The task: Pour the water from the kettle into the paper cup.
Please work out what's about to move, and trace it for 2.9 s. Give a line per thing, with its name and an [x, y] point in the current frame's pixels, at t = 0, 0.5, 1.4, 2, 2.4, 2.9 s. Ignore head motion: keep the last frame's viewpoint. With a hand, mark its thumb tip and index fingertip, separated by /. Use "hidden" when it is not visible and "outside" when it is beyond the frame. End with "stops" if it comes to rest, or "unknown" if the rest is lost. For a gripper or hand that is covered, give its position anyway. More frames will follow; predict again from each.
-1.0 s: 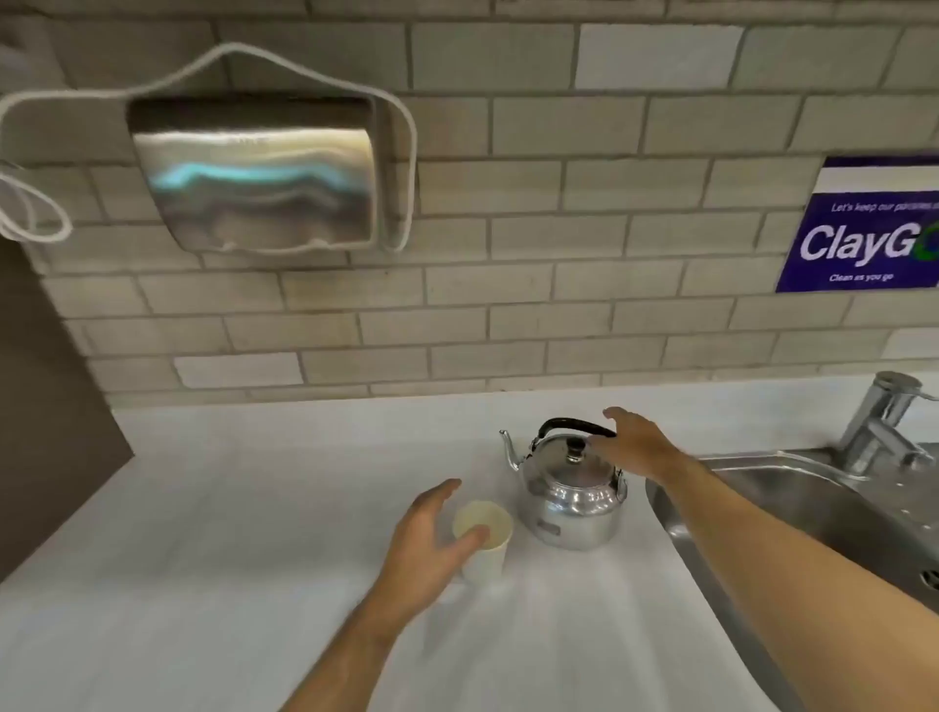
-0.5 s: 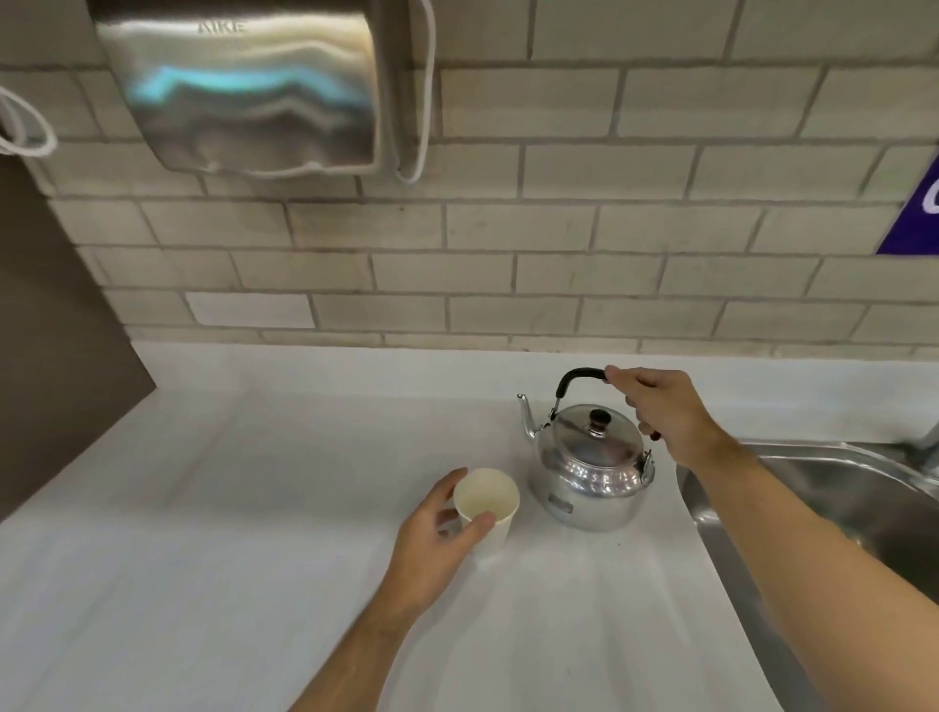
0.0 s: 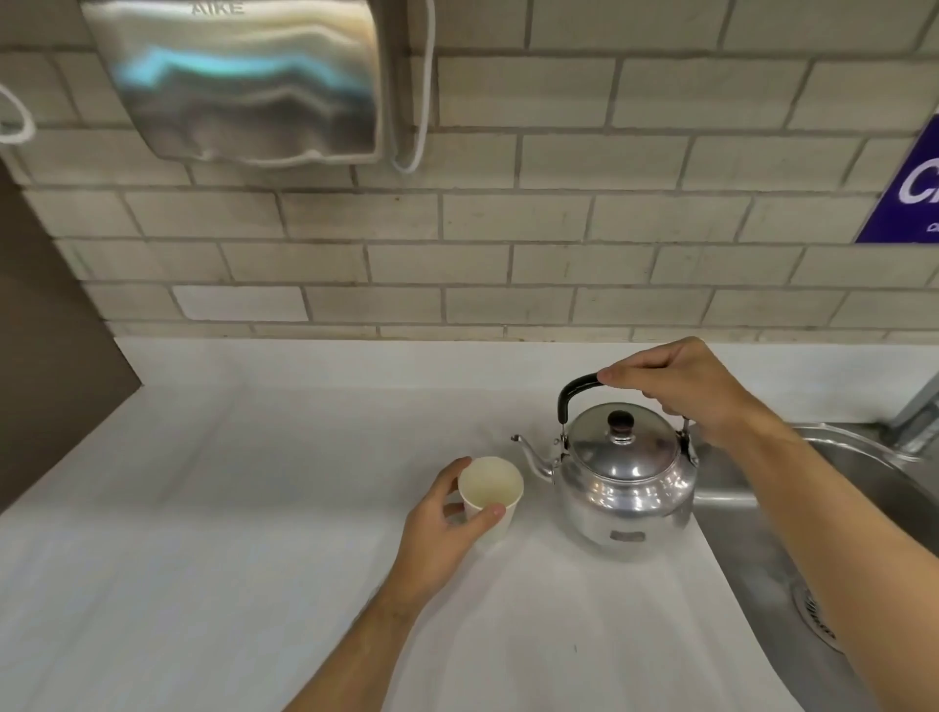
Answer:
silver kettle with black handle: [625, 476] [639, 492] [648, 481] [650, 477] [651, 478] [634, 496]
right hand: [600, 376]/[605, 375] [586, 400]/[582, 395] [581, 399]/[578, 394] [574, 397]/[572, 391] [573, 397]/[572, 391] [592, 395]/[592, 394]

